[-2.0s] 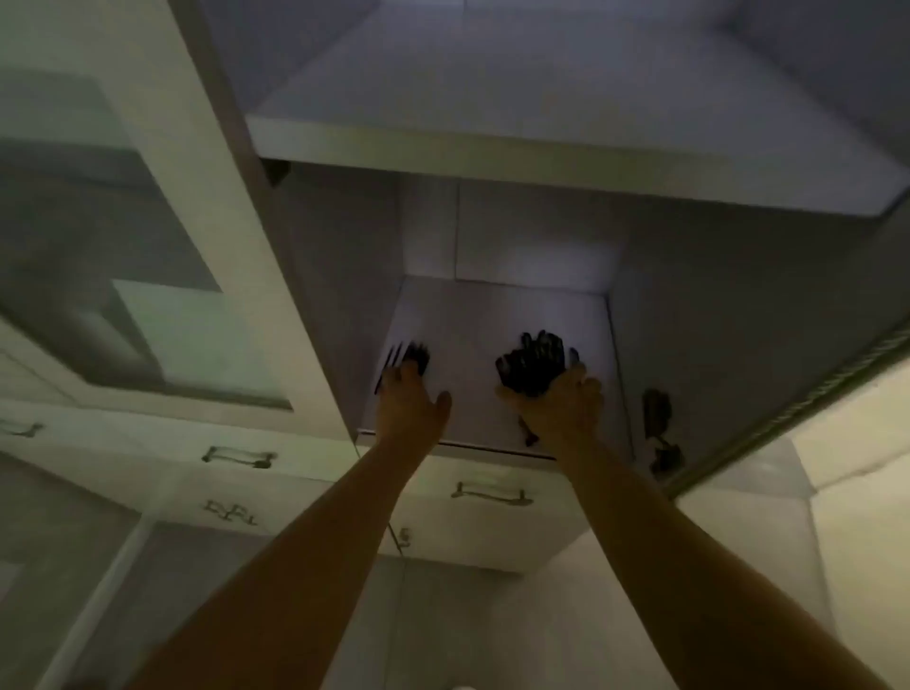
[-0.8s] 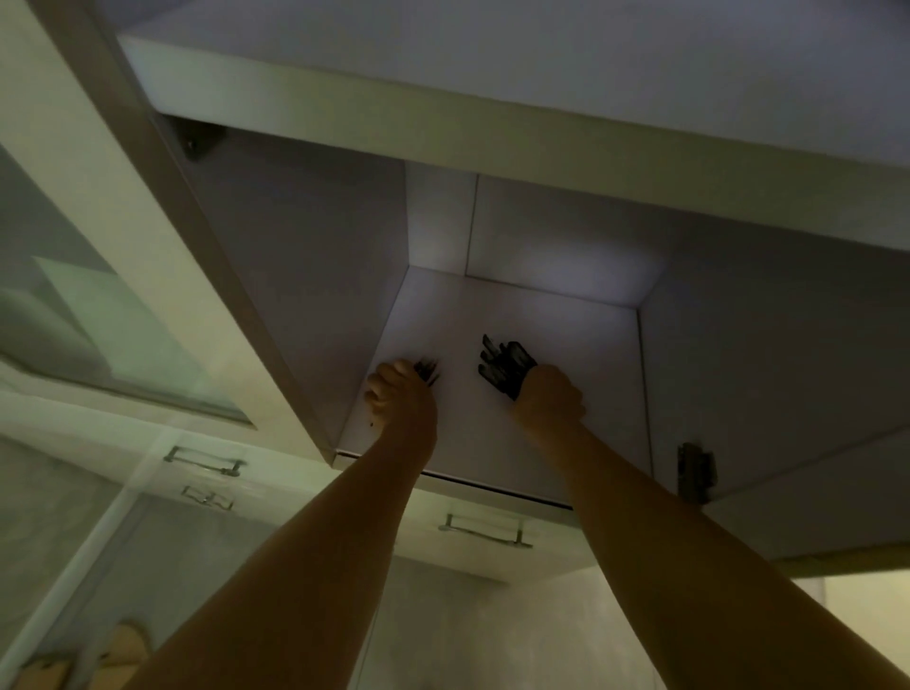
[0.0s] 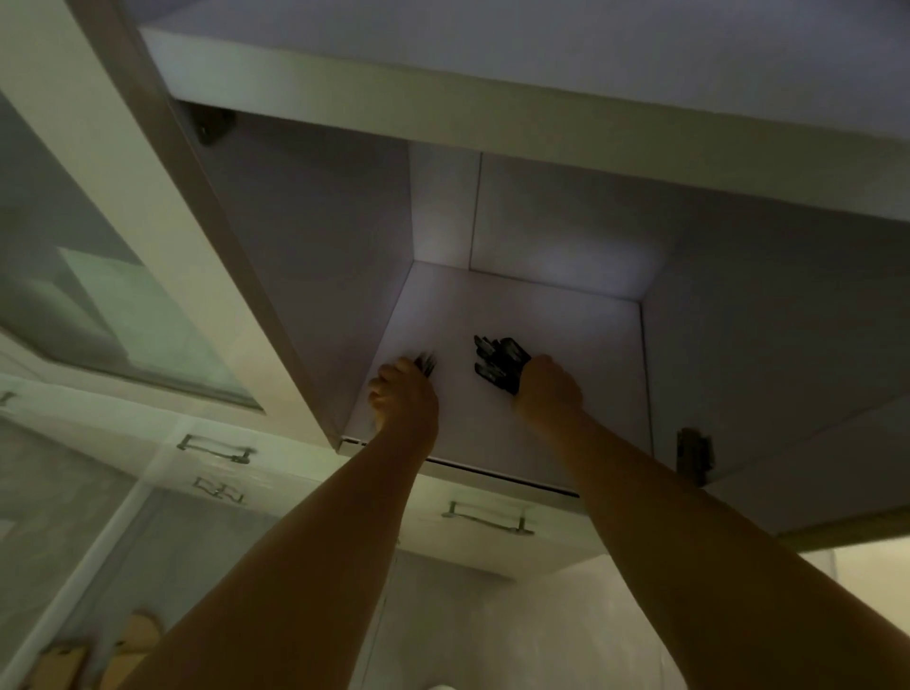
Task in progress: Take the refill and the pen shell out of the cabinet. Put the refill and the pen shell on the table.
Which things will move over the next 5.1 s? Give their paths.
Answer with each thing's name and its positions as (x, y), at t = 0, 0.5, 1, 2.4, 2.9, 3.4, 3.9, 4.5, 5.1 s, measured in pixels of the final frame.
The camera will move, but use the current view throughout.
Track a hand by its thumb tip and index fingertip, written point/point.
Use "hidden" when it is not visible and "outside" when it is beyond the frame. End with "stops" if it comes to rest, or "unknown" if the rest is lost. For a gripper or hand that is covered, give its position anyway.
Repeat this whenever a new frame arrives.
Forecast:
bunch of black pen refills: (419, 370) (367, 439) outside hidden hidden hidden hidden hidden hidden
bunch of black and clear pens: (515, 373) (511, 405) (361, 631) hidden hidden hidden hidden hidden hidden
left hand: (411, 388)/(386, 363) (392, 421)/(394, 438) outside unknown
right hand: (524, 395)/(537, 377) (483, 418)/(487, 425) (324, 670)/(333, 665) unknown

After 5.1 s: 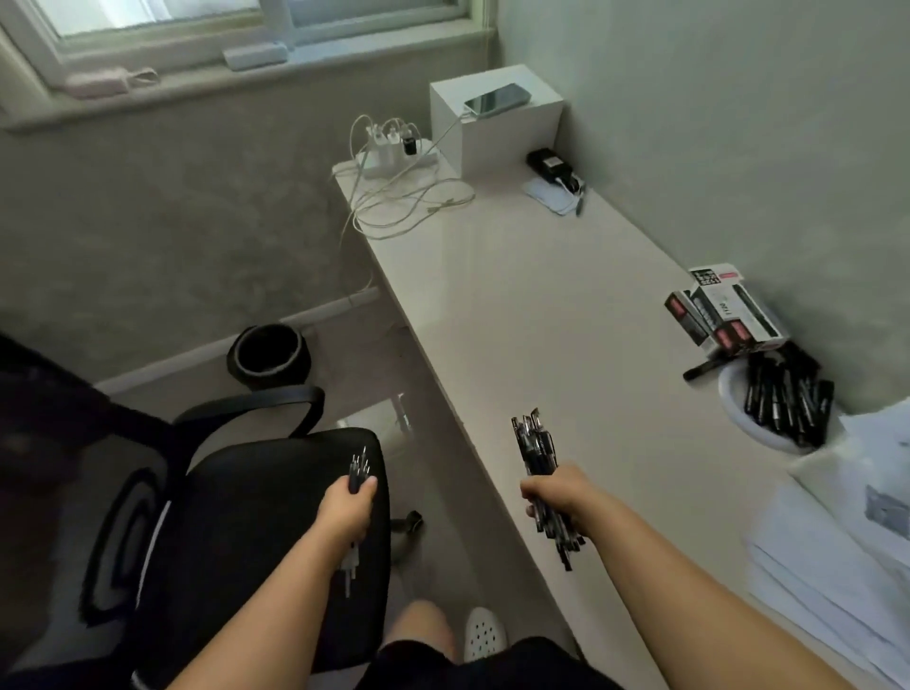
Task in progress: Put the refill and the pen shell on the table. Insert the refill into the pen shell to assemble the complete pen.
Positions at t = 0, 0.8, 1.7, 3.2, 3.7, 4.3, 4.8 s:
bunch of black pen refills: (355, 498) (519, 323) (543, 307) (520, 306) (524, 297) stops
bunch of black and clear pens: (546, 484) (626, 392) (612, 375) (571, 377) (586, 379) stops
pen cap with black clip: hidden hidden hidden hidden hidden (566, 312) (564, 339)
left hand: (371, 480)/(368, 496) (529, 327)/(520, 329) (544, 306)/(536, 308) (567, 339)/(578, 326) (562, 342)/(568, 339) (564, 325)/(567, 334) (557, 339)/(557, 338)
right hand: (527, 498)/(533, 496) (604, 418)/(606, 416) (594, 399)/(609, 407) (581, 361)/(604, 360) (574, 371)/(580, 375) (561, 335)/(578, 338) (558, 342)/(581, 329)

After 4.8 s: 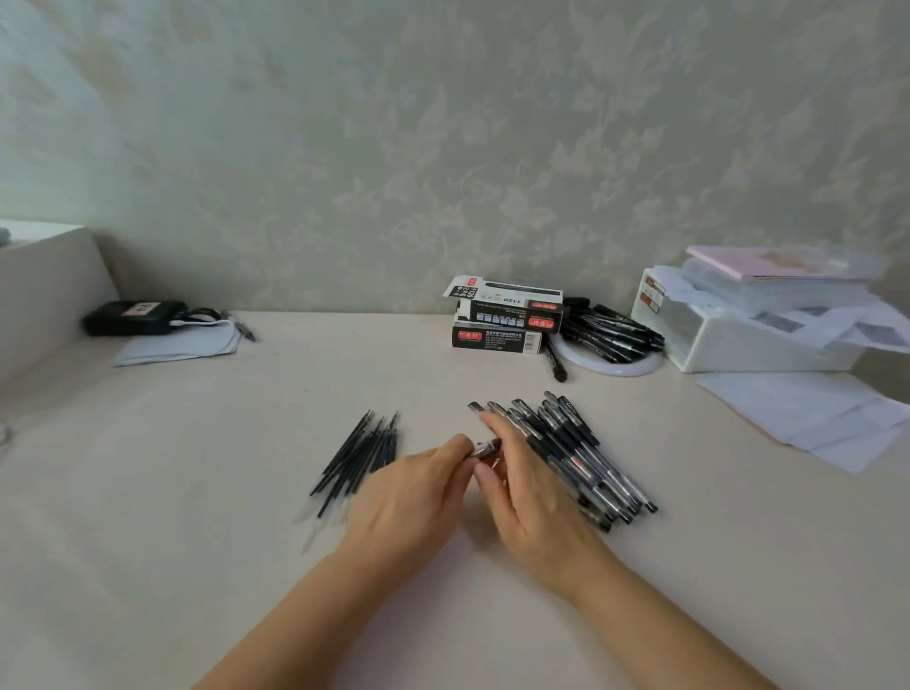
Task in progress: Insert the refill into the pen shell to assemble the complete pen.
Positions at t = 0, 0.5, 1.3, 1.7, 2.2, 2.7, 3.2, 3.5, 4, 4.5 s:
clear pen with black grip: (466, 455) (428, 439) (430, 424) (433, 421) (437, 426) (433, 422) stops
pen cap with black clip: (486, 448) (496, 445) (476, 480) stops
small metal pen tip cone: hidden (450, 428) (460, 420) (463, 419) (466, 417) (469, 416) hidden hidden hidden hidden
left hand: (475, 461)/(459, 464) (448, 438)/(428, 442) (453, 419)/(443, 418) (457, 417)/(453, 422) (464, 422)/(460, 425) (458, 419)/(454, 423) (443, 411)/(463, 403) (437, 410)/(457, 403) stops
right hand: (475, 466)/(476, 418) (500, 444)/(491, 438) (454, 403)/(460, 424) (463, 410)/(463, 388) (466, 411)/(470, 397) (471, 417)/(467, 402) (470, 438)/(453, 437) (472, 445)/(451, 449) (477, 441)/(441, 444) (470, 441)/(451, 434)

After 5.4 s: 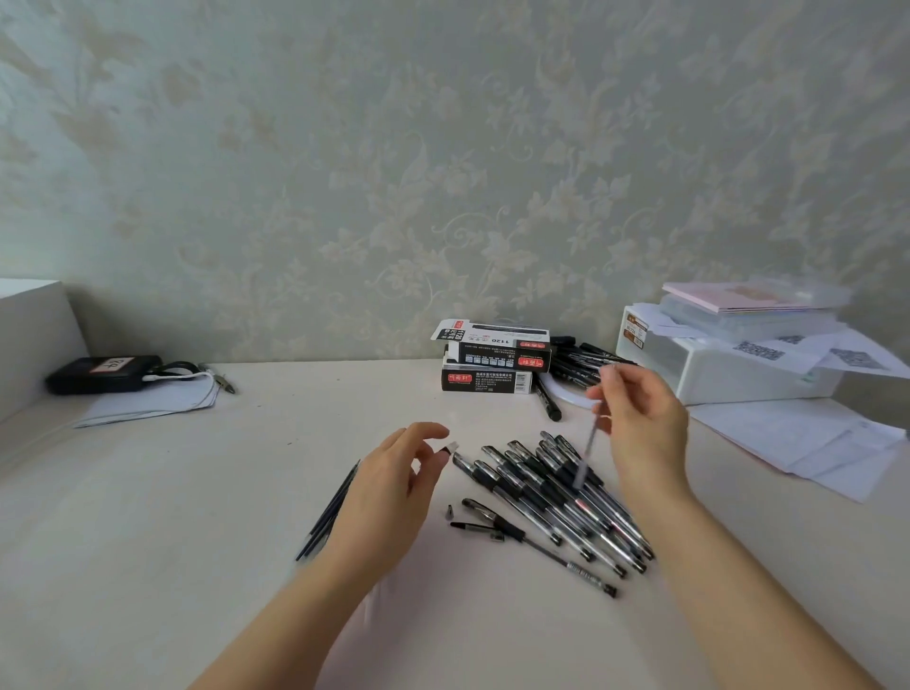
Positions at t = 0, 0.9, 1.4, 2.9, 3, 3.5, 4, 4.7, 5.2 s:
clear pen with black grip: (429, 458) (384, 491) (389, 486) (391, 468) (392, 469) (403, 477) (391, 475) (403, 485) (411, 487)
small metal pen tip cone: (449, 512) (449, 512) (449, 512) (449, 512) (449, 512) (449, 512) (448, 495) (446, 471) (447, 475)
thin pen refill: (589, 444) hidden hidden (598, 486) stops
thin black pen refill: hidden hidden hidden (483, 437) (482, 438) (467, 448) (436, 451) hidden hidden
left hand: (443, 449)/(451, 433) (382, 496)/(368, 500) (381, 481)/(375, 496) (419, 458)/(433, 459) (419, 456)/(433, 460) (429, 466)/(443, 466) (420, 460)/(434, 459) (435, 477)/(448, 473) (443, 482)/(445, 482)
right hand: (608, 372)/(602, 374) (592, 449)/(592, 461) (589, 409)/(582, 410) (518, 412)/(498, 425) (517, 412)/(497, 427) (479, 429)/(464, 448) (439, 509)/(447, 507) (448, 474)/(444, 468) (444, 464)/(450, 487)

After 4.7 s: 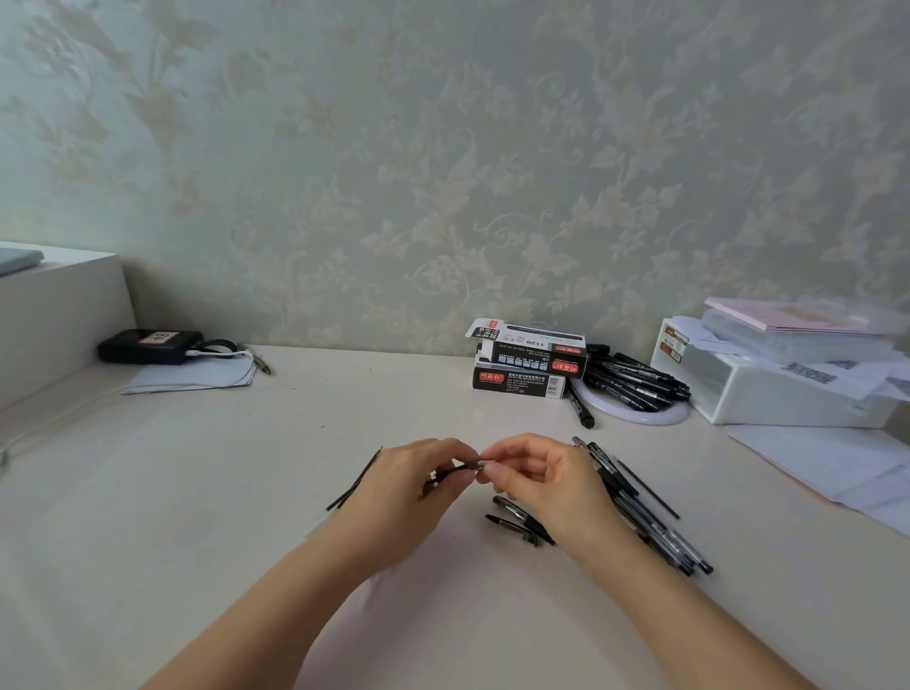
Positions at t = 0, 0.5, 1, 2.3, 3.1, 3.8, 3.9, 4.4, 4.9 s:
clear pen with black grip: (438, 475) (447, 478) (446, 479) (438, 474) (452, 479) (323, 445) (323, 452) (345, 445) (305, 495)
pen cap with black clip: (513, 528) (513, 528) (513, 528) (522, 462) (496, 479) (341, 430) (339, 442) stops
clear pen with black grip: (565, 547) (565, 547) (565, 547) (565, 547) (565, 547) (565, 547) (565, 547) (531, 531) (497, 516)
pen cap with black clip: (509, 504) (509, 504) (509, 504) (509, 504) (509, 504) (509, 504) (509, 504) (514, 471) (519, 436)
left hand: (471, 470)/(484, 468) (479, 476)/(481, 476) (479, 476)/(484, 477) (460, 473)/(471, 472) (477, 483)/(461, 468) (321, 440)/(321, 442) (317, 448)/(316, 449) (359, 434)/(338, 429) (498, 460)/(498, 483)
right hand: (483, 469)/(480, 462) (482, 458)/(485, 481) (483, 466)/(486, 483) (514, 470)/(509, 461) (480, 489)/(475, 474) (490, 506)/(511, 496) (491, 504)/(509, 495) (477, 513)/(508, 497) (503, 439)/(506, 455)

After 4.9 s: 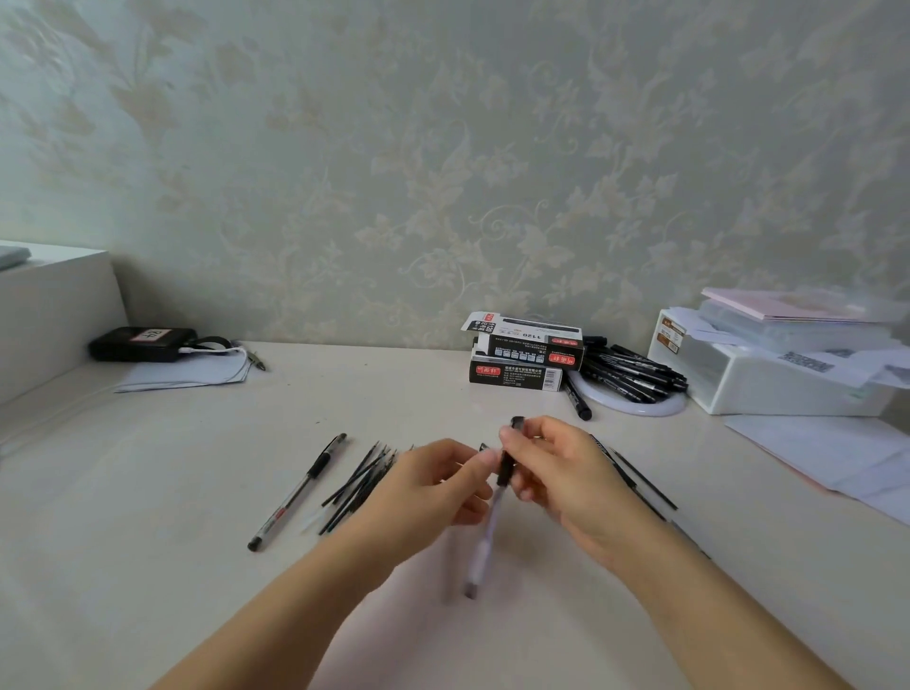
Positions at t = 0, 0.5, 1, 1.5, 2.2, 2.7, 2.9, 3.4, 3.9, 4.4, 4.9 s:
clear pen with black grip: (493, 509) (455, 467) (447, 461) (420, 454) (451, 467) (455, 466) (455, 468) (461, 464) (456, 460) (469, 460) (445, 450)
pen cap with black clip: (515, 428) (489, 452) (477, 447) (487, 491) stops
small metal pen tip cone: hidden hidden hidden (438, 444) (465, 456) (487, 467) (489, 465) (498, 454) (500, 482) (502, 510) (502, 510)
thin pen refill: hidden hidden hidden hidden hidden hidden hidden hidden (480, 448) (506, 440) (610, 406)
left hand: (494, 453)/(494, 476) (473, 459)/(455, 478) (488, 458)/(444, 473) (414, 464)/(413, 454) (479, 466)/(467, 474) (479, 465)/(470, 477) (482, 465)/(475, 475) (477, 460)/(491, 462) (459, 456)/(483, 447) (480, 463)/(510, 439) (458, 452)/(477, 420)
right hand: (499, 432)/(502, 448) (472, 453)/(469, 463) (488, 446)/(484, 455) (487, 491)/(494, 488) (483, 461)/(483, 469) (491, 463)/(490, 464) (491, 454)/(490, 458) (501, 456)/(499, 448) (499, 505)/(484, 504) (498, 447)/(485, 449) (616, 390)/(606, 394)

